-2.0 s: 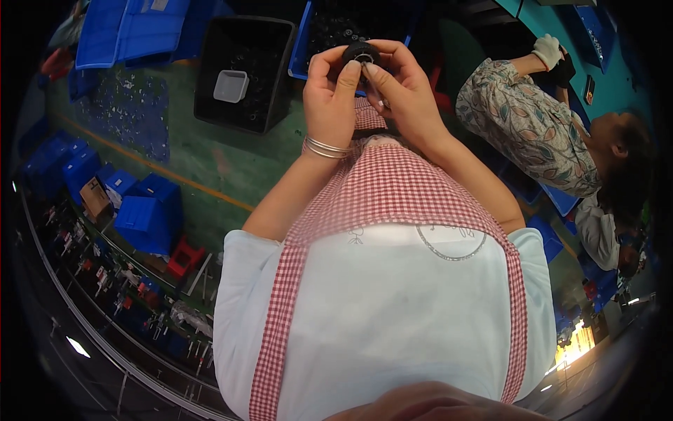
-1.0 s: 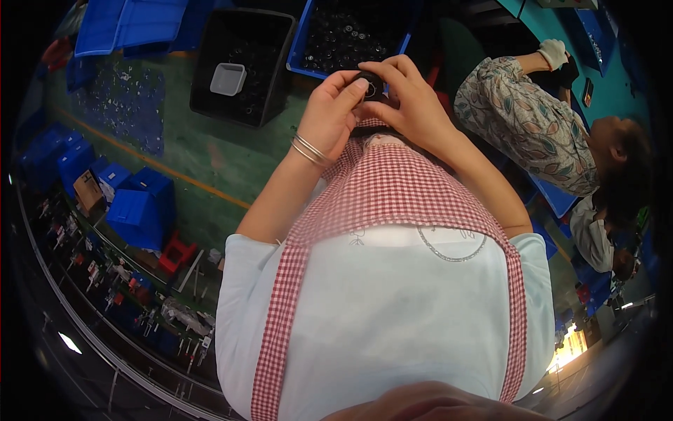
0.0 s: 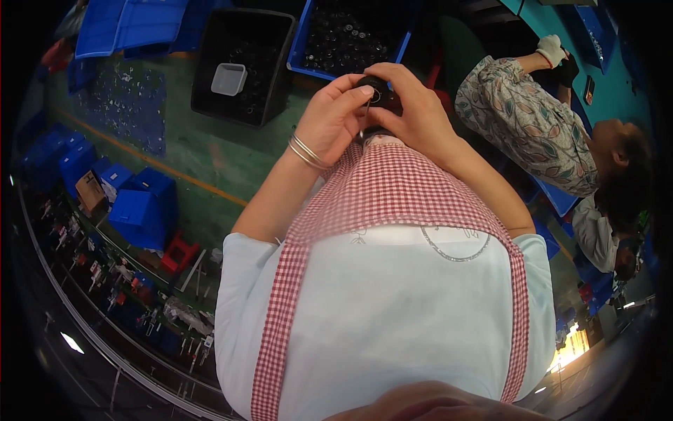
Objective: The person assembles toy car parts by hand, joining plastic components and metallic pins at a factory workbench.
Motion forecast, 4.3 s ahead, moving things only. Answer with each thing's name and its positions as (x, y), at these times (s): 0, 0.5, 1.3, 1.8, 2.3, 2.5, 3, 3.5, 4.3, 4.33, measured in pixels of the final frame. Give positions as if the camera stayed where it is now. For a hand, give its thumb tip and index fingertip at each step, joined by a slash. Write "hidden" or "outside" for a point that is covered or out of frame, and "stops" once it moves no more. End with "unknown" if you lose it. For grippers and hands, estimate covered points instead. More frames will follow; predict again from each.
black toy wheel with chrome hub and axle: (373, 92) (367, 93) (356, 89) (348, 87) (338, 65) (342, 72) (346, 95) (351, 127) (363, 168) (363, 171)
chrome hub on a metal pin: (363, 128) (364, 113) (367, 89) (377, 99) (387, 110) (391, 115) (388, 149) (385, 177) hidden hidden
left hand: (366, 87)/(376, 78) (363, 87)/(370, 80) (352, 79)/(357, 69) (344, 88)/(346, 55) (336, 66)/(336, 57) (344, 72)/(335, 64) (348, 104)/(351, 83) (349, 131)/(344, 110) (358, 173)/(353, 156) (358, 176)/(354, 158)
right hand: (370, 113)/(374, 74) (374, 109)/(371, 78) (383, 97)/(381, 80) (362, 98)/(353, 90) (368, 81)/(355, 92) (365, 80)/(352, 92) (364, 102)/(357, 113) (365, 134)/(357, 147) (373, 178)/(373, 156) (373, 183)/(372, 161)

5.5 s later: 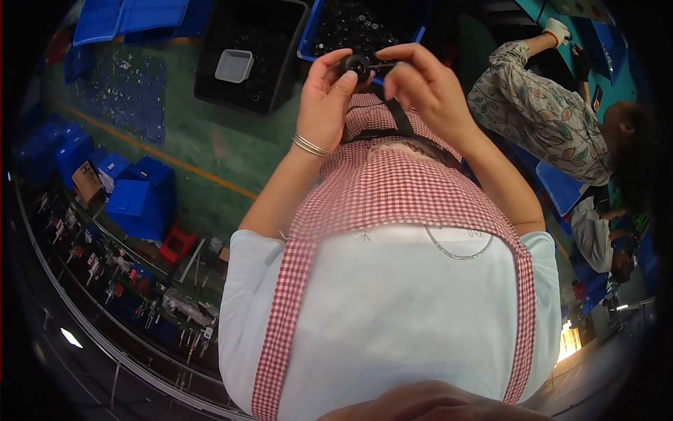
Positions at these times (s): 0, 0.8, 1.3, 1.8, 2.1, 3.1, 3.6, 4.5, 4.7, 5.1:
black toy wheel with chrome hub and axle: (356, 68) (349, 82) (354, 84) (346, 75) (360, 77) (351, 81) (328, 69) (387, 82) (409, 69) (425, 56)
left hand: (354, 73)/(356, 55) (340, 77)/(349, 74) (343, 77)/(353, 70) (356, 80)/(341, 54) (374, 89)/(351, 51) (348, 86)/(350, 73) (315, 70)/(331, 66) (378, 70)/(386, 77) (402, 55)/(406, 63) (419, 41)/(424, 47)
right hand: (394, 71)/(385, 62) (354, 94)/(350, 87) (362, 85)/(362, 82) (376, 78)/(370, 79) (361, 82)/(350, 81) (370, 88)/(358, 89) (356, 88)/(358, 73) (399, 71)/(397, 74) (419, 52)/(415, 63) (439, 39)/(435, 51)

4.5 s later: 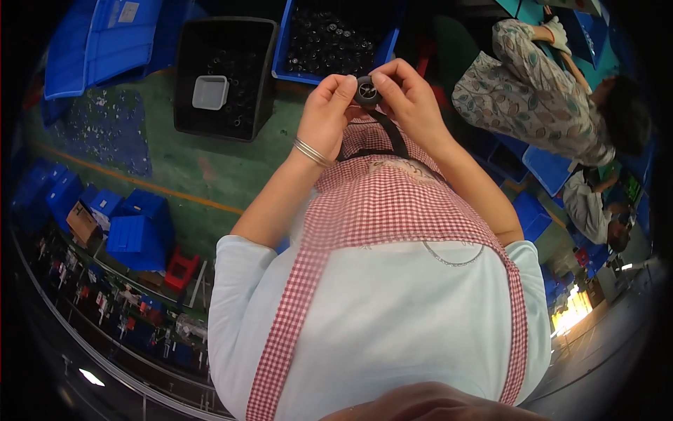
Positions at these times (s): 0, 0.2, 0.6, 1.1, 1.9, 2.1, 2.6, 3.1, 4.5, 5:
black toy wheel with chrome hub and axle: (367, 91) (395, 67) (416, 47) (363, 40) (324, 25) (353, 18) outside outside stops
chrome hub on a metal pin: hidden hidden hidden hidden hidden hidden hidden hidden (308, 109) (276, 27)
black rubber toy tire: hidden hidden hidden hidden hidden hidden hidden hidden (245, 56) (225, 20)
left hand: (355, 80)/(365, 86) (380, 59)/(385, 67) (397, 41)/(403, 47) (377, 52)/(364, 26) (336, 40)/(325, 21) (353, 34)/(347, 16) (326, 69)/(333, 63) (326, 107)/(332, 104) (239, 57)/(242, 53) (226, 20)/(225, 14)
right hand: (379, 78)/(377, 81) (399, 54)/(396, 65) (419, 36)/(415, 49) (385, 26)/(380, 47) (361, 27)/(359, 22) (365, 24)/(370, 12) outside outside (306, 99)/(306, 100) (276, 31)/(273, 25)

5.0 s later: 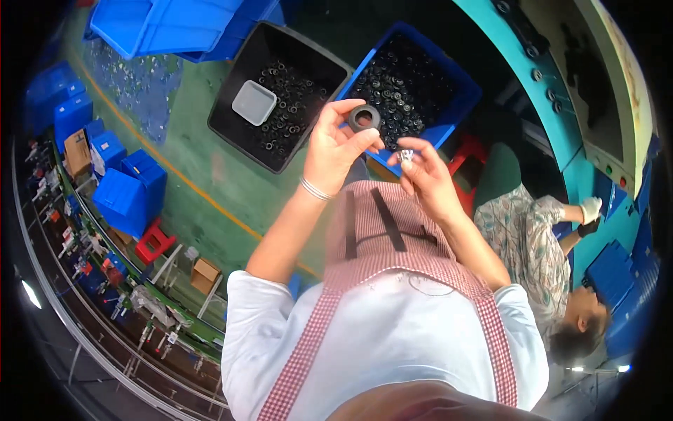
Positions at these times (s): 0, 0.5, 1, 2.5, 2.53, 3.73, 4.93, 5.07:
chrome hub on a metal pin: (406, 156) (492, 194) (489, 226) (470, 251) (471, 250) (535, 259) (483, 237) (466, 242)
black rubber toy tire: (364, 119) (470, 175) (484, 220) (466, 242) (468, 243) (537, 256) (484, 235) (466, 242)
left hand: (368, 126)/(363, 106) (462, 163)/(481, 166) (490, 236)/(493, 199) (463, 254)/(467, 230) (465, 255)/(467, 232) (534, 254)/(534, 239) (480, 232)/(482, 217) (463, 235)/(465, 221)
right hand: (406, 164)/(402, 147) (498, 208)/(497, 194) (494, 239)/(496, 227) (481, 258)/(473, 246) (484, 254)/(480, 238) (535, 269)/(546, 245) (485, 253)/(495, 220) (475, 261)/(486, 230)

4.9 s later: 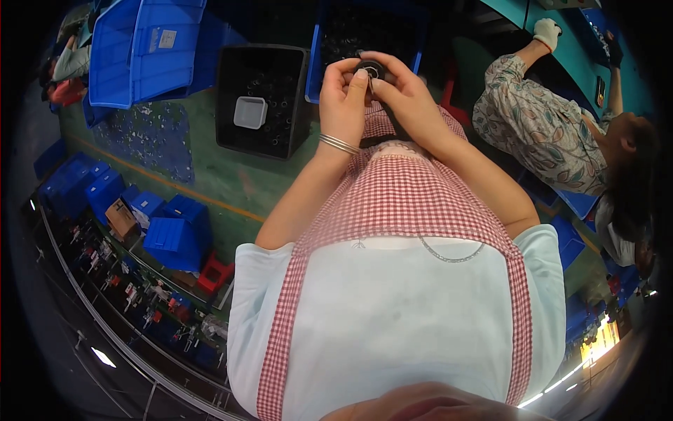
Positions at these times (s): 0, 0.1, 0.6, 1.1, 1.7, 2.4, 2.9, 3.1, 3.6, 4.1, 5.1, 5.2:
chrome hub on a metal pin: (370, 75) (363, 90) (374, 100) (368, 81) (368, 84) (369, 95) (385, 114) (383, 109) (386, 129) (383, 134) (383, 126) (383, 122)
black rubber toy tire: (369, 73) (363, 90) (372, 97) (368, 79) (367, 83) (369, 94) (384, 113) (383, 109) (386, 129) (383, 133) (383, 126) (383, 122)
left hand: (361, 72)/(362, 63) (359, 86)/(360, 78) (369, 103)/(367, 91) (369, 81)/(368, 69) (360, 79)/(367, 71) (362, 93)/(373, 86) (378, 108)/(388, 97) (375, 103)/(388, 97) (364, 117)/(393, 119) (379, 136)/(388, 128) (370, 124)/(379, 114) (370, 120)/(380, 111)
right hand: (376, 84)/(368, 56) (378, 99)/(369, 69) (388, 104)/(380, 85) (381, 78)/(371, 64) (368, 101)/(363, 68) (380, 110)/(372, 74) (378, 127)/(374, 95) (375, 125)/(374, 93) (378, 143)/(378, 110) (379, 150)/(385, 119) (383, 147)/(376, 109) (383, 143)/(376, 106)

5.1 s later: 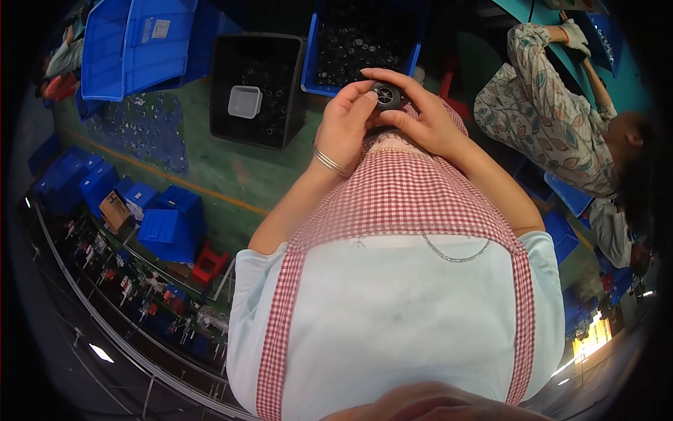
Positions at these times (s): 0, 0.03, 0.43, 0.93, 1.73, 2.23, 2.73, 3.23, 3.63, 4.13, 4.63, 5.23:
chrome hub on a metal pin: (385, 96) (385, 91) (383, 59) (381, 62) (382, 61) (358, 55) (380, 69) (377, 79) (377, 84) (382, 75) (386, 66) (379, 70)
black rubber toy tire: (385, 96) (385, 91) (384, 59) (381, 61) (382, 61) (361, 56) (380, 69) (378, 79) (379, 83) (370, 73) (386, 65) (378, 69)
left hand: (370, 93)/(381, 84) (371, 89)/(382, 80) (369, 56)/(378, 49) (369, 55)/(376, 52) (364, 50)/(385, 51) (374, 72)/(348, 37) (399, 85)/(380, 45) (400, 88)/(384, 60) (391, 91)/(383, 70) (372, 71)/(372, 66) (377, 66)/(383, 60) (369, 65)/(371, 62)
right hand: (385, 118)/(377, 75) (386, 114)/(377, 71) (387, 69)/(373, 41) (391, 49)/(368, 47) (395, 43)/(371, 44) (394, 60)/(378, 67) (385, 72)/(375, 73) (388, 84)/(379, 86) (389, 85)/(379, 88) (387, 70)/(381, 63) (400, 55)/(386, 56) (391, 61)/(379, 53)

